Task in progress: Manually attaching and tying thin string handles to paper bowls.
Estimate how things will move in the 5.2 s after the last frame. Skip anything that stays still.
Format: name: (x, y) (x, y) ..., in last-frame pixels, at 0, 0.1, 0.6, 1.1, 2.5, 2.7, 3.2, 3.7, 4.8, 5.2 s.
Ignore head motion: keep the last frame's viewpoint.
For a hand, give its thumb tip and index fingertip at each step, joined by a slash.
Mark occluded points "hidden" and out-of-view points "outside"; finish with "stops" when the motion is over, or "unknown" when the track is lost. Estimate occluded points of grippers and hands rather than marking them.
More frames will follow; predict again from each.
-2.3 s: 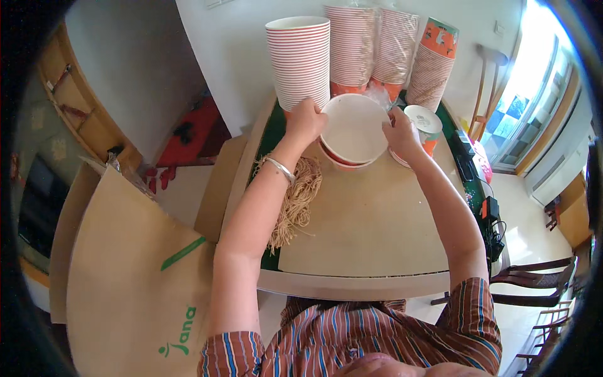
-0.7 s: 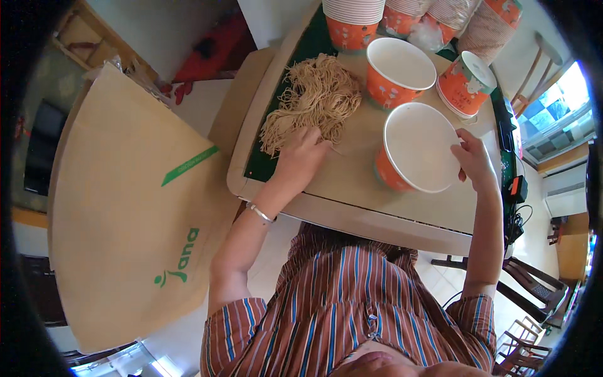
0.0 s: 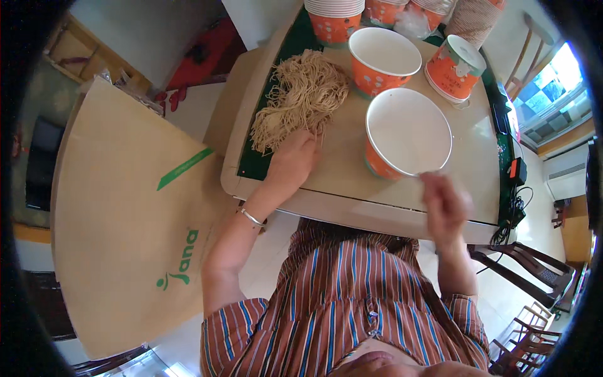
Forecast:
thin tan string: (319, 138) (318, 140) (313, 143) (311, 143) (311, 150) (316, 154) (337, 179) (365, 194) (422, 186) (423, 170)
left hand: (315, 154)/(313, 150) (312, 153)/(311, 148) (307, 154)/(307, 148) (308, 155)/(306, 149) (306, 157)/(305, 153) (309, 159)/(307, 156) (332, 169)/(325, 185) (362, 186)/(350, 200) (401, 173)/(407, 165) (401, 165)/(404, 162)
right hand: (423, 186)/(422, 178) (369, 206)/(366, 198) (322, 141)/(322, 140) (314, 144)/(313, 143) (317, 151)/(314, 153) (324, 157)/(320, 160) (343, 178)/(341, 181) (363, 198)/(367, 193) (423, 191)/(430, 193) (422, 178)/(431, 178)

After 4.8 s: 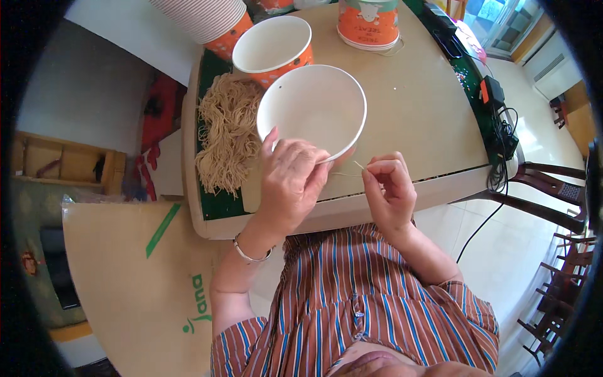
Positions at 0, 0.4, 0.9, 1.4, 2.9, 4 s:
orange paper bowl with white inside: (312, 115) (310, 115) (307, 115) (314, 119) (300, 125) (285, 118)
thin tan string: (360, 167) (348, 153) (346, 153) (349, 160) (351, 146) (356, 121)
left hand: (326, 166)/(325, 157) (318, 159)/(317, 157) (315, 162)/(314, 156) (325, 172)/(326, 164) (343, 149)/(337, 145) (340, 94)/(345, 94)
right hand: (364, 172)/(371, 171) (352, 161)/(360, 158) (353, 159)/(358, 159) (350, 159)/(358, 159) (353, 143)/(359, 154) (335, 145)/(342, 138)

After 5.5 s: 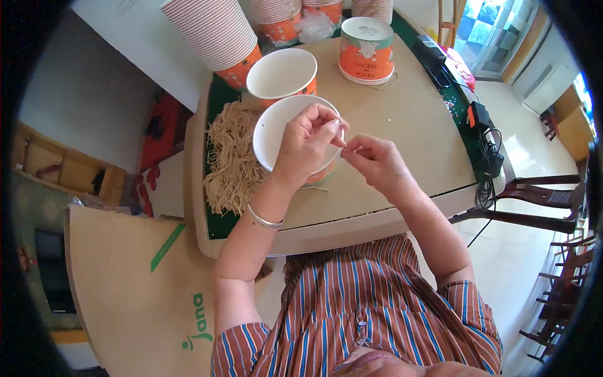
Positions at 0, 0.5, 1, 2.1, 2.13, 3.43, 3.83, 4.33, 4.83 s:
orange paper bowl with white inside: (298, 138) (295, 138) (299, 140) (299, 140) (299, 140) (299, 140) (307, 141) (308, 141) (311, 145)
thin tan string: (342, 143) (344, 146) (333, 139) (342, 140) (342, 140) (332, 134) (333, 139) (348, 142) (363, 149)
left hand: (337, 124)/(340, 124) (327, 135)/(331, 132) (323, 129)/(327, 127) (339, 155)/(338, 154) (339, 155)/(338, 154) (333, 140)/(341, 131) (315, 140)/(319, 144) (320, 142)/(321, 143) (336, 148)/(339, 144)
right hand: (346, 153)/(347, 155) (349, 141)/(350, 146) (340, 141)/(342, 139) (345, 133)/(343, 132) (345, 132)/(343, 132) (335, 134)/(333, 135) (344, 139)/(346, 140) (371, 143)/(371, 133) (372, 141)/(374, 151)

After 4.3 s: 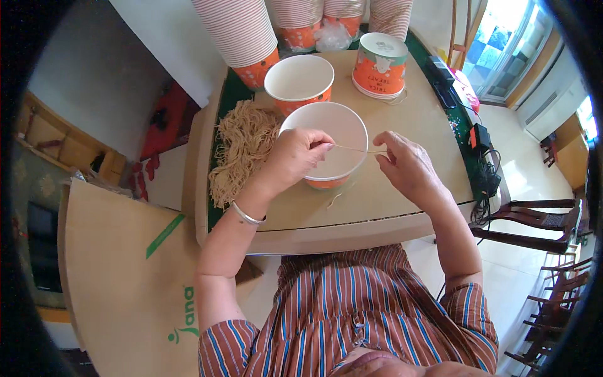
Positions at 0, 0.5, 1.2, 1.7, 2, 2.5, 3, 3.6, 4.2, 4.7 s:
thin tan string: (358, 150) (372, 158) (371, 180) (366, 175) (365, 166) (366, 162) (366, 164) (371, 164) (366, 161) (365, 160)
left hand: (331, 147)/(331, 148) (347, 154)/(349, 151) (354, 166)/(350, 165) (354, 164)/(352, 161) (353, 159)/(350, 156) (359, 169)/(356, 166) (360, 164)/(359, 160) (367, 165)/(365, 160) (361, 172)/(359, 155) (365, 171)/(362, 162)
right hand: (380, 153)/(381, 144) (381, 151)/(382, 160) (381, 179)/(382, 179) (374, 172)/(376, 173) (373, 163)/(377, 164) (371, 156)/(371, 162) (371, 162)/(374, 163) (366, 166)/(369, 165) (368, 164)/(370, 166) (366, 160)/(366, 163)

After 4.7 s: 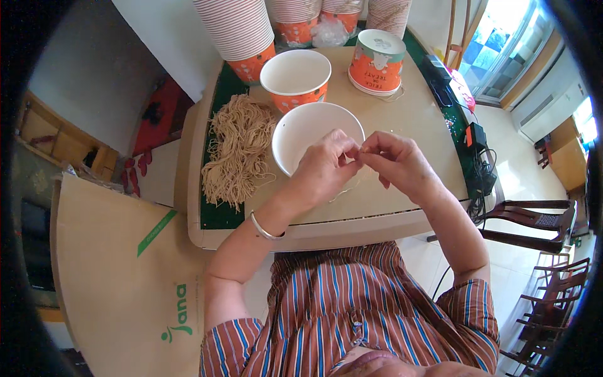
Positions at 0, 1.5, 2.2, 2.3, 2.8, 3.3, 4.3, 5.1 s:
left hand: (361, 166)/(357, 158) (356, 160)/(354, 155) (354, 159)/(352, 156) (355, 159)/(351, 156) (353, 161)/(349, 156) (350, 159)/(349, 155) (347, 154)/(350, 145) (347, 158)/(345, 152)

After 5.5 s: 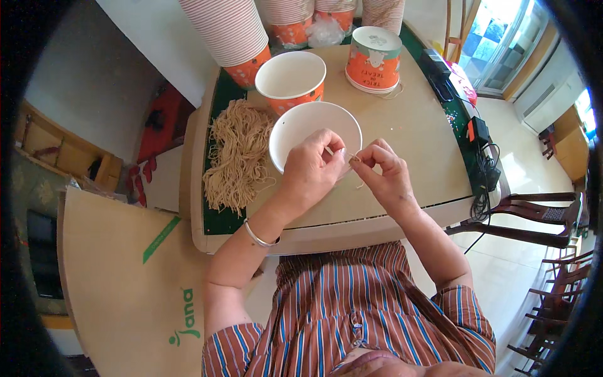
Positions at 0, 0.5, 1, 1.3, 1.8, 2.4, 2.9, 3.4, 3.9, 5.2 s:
left hand: (340, 156)/(340, 149) (342, 159)/(345, 152) (337, 153)/(337, 139) (331, 161)/(328, 157) (343, 168)/(340, 165) (338, 165)/(336, 164) (335, 163)/(336, 160) (337, 165)/(339, 161) (329, 162)/(340, 156) (344, 160)/(342, 156)

